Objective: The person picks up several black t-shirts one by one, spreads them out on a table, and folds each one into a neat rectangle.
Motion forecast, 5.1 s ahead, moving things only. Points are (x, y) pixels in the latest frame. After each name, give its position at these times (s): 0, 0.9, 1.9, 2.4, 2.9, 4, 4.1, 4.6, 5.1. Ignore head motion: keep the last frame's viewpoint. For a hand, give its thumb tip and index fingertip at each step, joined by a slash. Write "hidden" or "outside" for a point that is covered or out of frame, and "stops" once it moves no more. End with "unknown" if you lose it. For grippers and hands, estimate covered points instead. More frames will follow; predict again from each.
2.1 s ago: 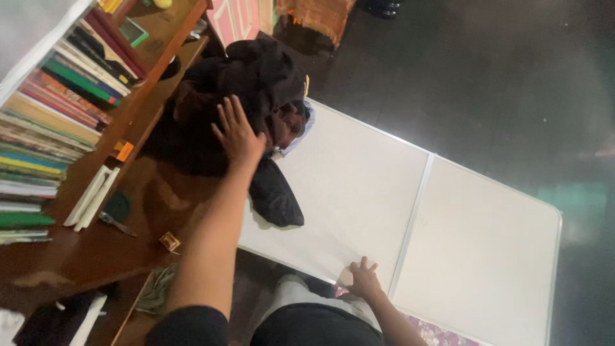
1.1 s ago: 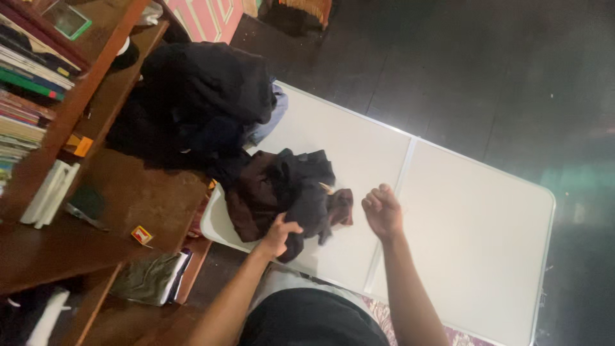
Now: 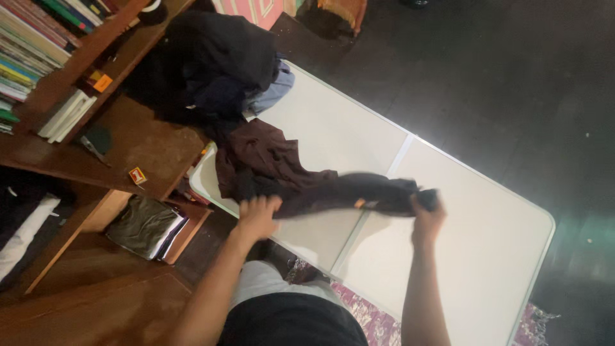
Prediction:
crumpled black garment: (351, 194) (278, 161) (354, 199) (333, 208) (342, 200) (330, 206) (328, 205) (320, 192) (301, 163)
brown garment: (261, 159) (261, 159) (261, 159) (261, 159) (277, 158) (282, 160) (267, 158) (214, 134) (170, 131)
left hand: (278, 230)/(276, 204) (310, 195)/(313, 144) (309, 211)/(314, 196) (328, 224)/(333, 202) (265, 165)/(236, 148) (261, 157)/(260, 150) (240, 156)/(240, 145) (185, 130)/(153, 113) (248, 157)/(248, 152)
right hand: (411, 195)/(417, 194) (355, 179)/(352, 170) (407, 190)/(412, 182) (315, 228)/(318, 202) (353, 198)/(361, 190) (333, 199)/(347, 194) (331, 198)/(345, 194) (322, 190)/(337, 187) (317, 154)/(311, 151)

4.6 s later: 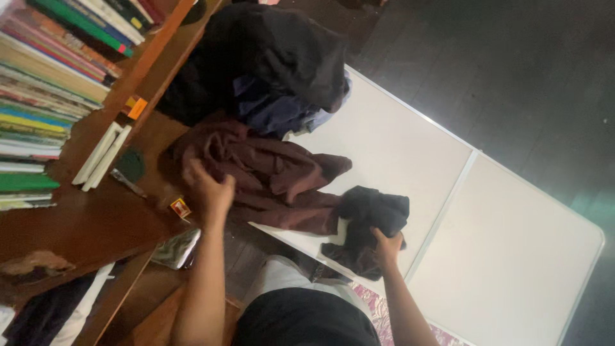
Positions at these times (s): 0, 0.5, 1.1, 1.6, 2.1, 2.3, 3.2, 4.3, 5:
black t-shirt: (288, 53) (288, 53) (282, 41) (265, 28) (276, 177) (320, 237) (514, 307) (490, 300) (505, 306)
crumpled black garment: (370, 229) (353, 200) (356, 202) (358, 209) (324, 199) (306, 194) stops
brown garment: (259, 175) (222, 177) stops
left hand: (229, 174)/(191, 156) (291, 191)/(290, 184) (312, 45)/(305, 47) outside (352, 187)/(345, 163) (368, 251)/(361, 225) (458, 306)/(460, 275) (447, 310)/(457, 296) (512, 279)/(506, 267)
right hand: (373, 227)/(387, 221) (388, 210)/(373, 198) (369, 234)/(379, 225) (370, 230)/(375, 223) (316, 245)/(340, 205) (350, 239)/(354, 221) outside outside/(525, 332) outside

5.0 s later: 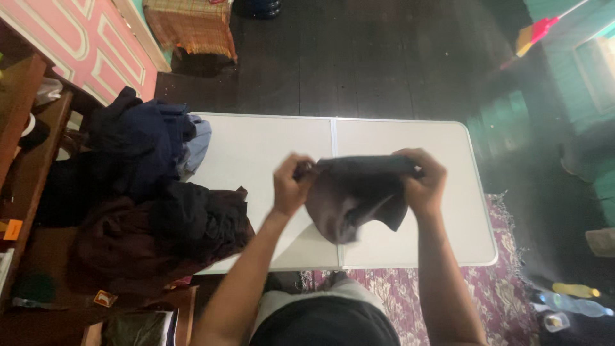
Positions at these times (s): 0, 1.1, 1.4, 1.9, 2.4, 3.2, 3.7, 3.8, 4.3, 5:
black t-shirt: (356, 192) (341, 179) (335, 190) (374, 120) (372, 148) (381, 158) (372, 172) (366, 173) (363, 144) (345, 258)
left hand: (318, 168)/(312, 164) (283, 165)/(268, 150) (262, 181)/(256, 170) (271, 110)/(270, 100) (274, 118)/(265, 105) (235, 105)/(208, 103) (231, 110)/(201, 97) (240, 108)/(208, 96) (215, 92)/(201, 95) (219, 262)/(204, 247)
right hand: (399, 172)/(396, 158) (432, 156)/(426, 151) (408, 168)/(408, 162) (533, 85)/(529, 79) (508, 103)/(510, 97) (559, 123)/(573, 122) (561, 137)/(570, 133) (548, 132)/(555, 126) (545, 127)/(550, 121) (516, 225)/(520, 229)

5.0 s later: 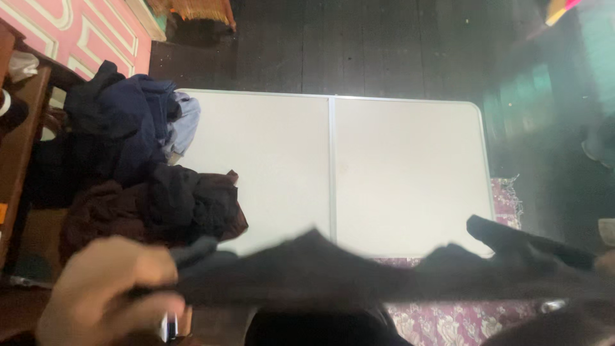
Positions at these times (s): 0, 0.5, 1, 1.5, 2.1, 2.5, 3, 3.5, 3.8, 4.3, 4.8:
black t-shirt: (336, 276) (336, 189) (331, 167) (330, 172) (327, 169) (326, 159) (326, 160) (330, 150) (334, 163) (331, 170) (328, 173)
left hand: (179, 309)/(165, 287) (250, 127)/(242, 130) (249, 147)/(223, 142) (230, 143)/(225, 147) (234, 169)/(219, 167) (226, 142)/(218, 128) (260, 97)/(253, 94) (278, 159)/(261, 140) (262, 206)/(255, 211) (254, 230)/(256, 233) (253, 240)/(251, 244)
right hand: (531, 234)/(535, 238) (456, 131)/(464, 126) (409, 148)/(430, 135) (422, 151)/(431, 159) (426, 159)/(428, 157) (423, 140)/(434, 133) (389, 99)/(395, 97) (388, 164)/(402, 150) (401, 202)/(412, 203) (412, 225)/(412, 232) (408, 235)/(408, 238)

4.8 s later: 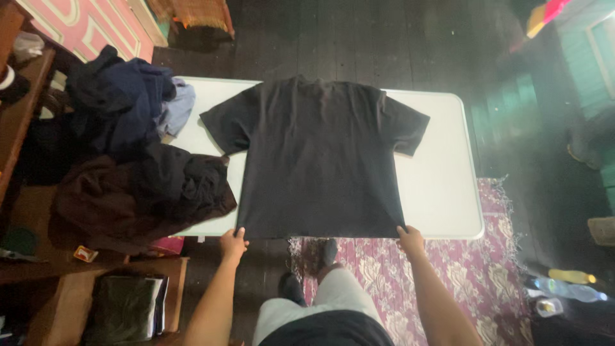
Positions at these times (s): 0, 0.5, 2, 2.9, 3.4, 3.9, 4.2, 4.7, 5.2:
black t-shirt: (320, 161) (324, 161) (321, 157) (324, 158) (307, 161) (304, 155) stops
left hand: (244, 227)/(243, 231) (315, 231)/(319, 224) (393, 238)/(387, 233) (379, 230)/(379, 226) (340, 239)/(334, 232) (314, 189)/(309, 194) (315, 143)/(306, 142) (313, 137)/(296, 133) (314, 115)/(305, 114)
right hand: (396, 224)/(396, 227) (407, 202)/(413, 199) (417, 131)/(425, 132) (413, 101)/(410, 99) (321, 118)/(327, 105) (332, 200)/(338, 184) (329, 200)/(337, 189) (332, 200)/(335, 190) (332, 200)/(336, 194)

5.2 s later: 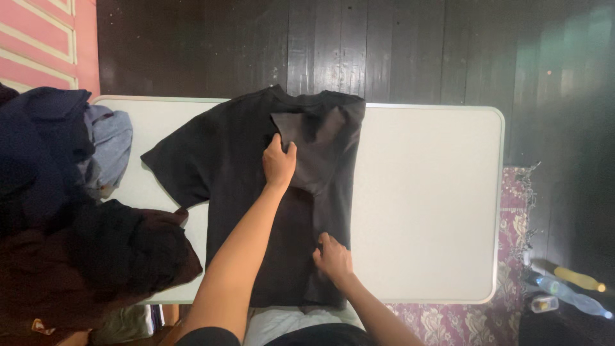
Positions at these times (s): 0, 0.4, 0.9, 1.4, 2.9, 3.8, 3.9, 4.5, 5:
left hand: (293, 142)/(281, 138) (285, 142)/(278, 138) (287, 173)/(275, 165) (322, 270)/(311, 260) (315, 280)/(308, 269) (318, 280)/(312, 277) (319, 281)/(312, 277) (317, 282)/(312, 285) (320, 290)/(312, 299)
right hand: (317, 249)/(322, 239) (315, 252)/(321, 238) (311, 282)/(322, 253) (321, 302)/(313, 292) (347, 288)/(346, 282) (354, 220)/(360, 217) (354, 218)/(361, 217) (356, 205)/(363, 204) (355, 212)/(357, 206)

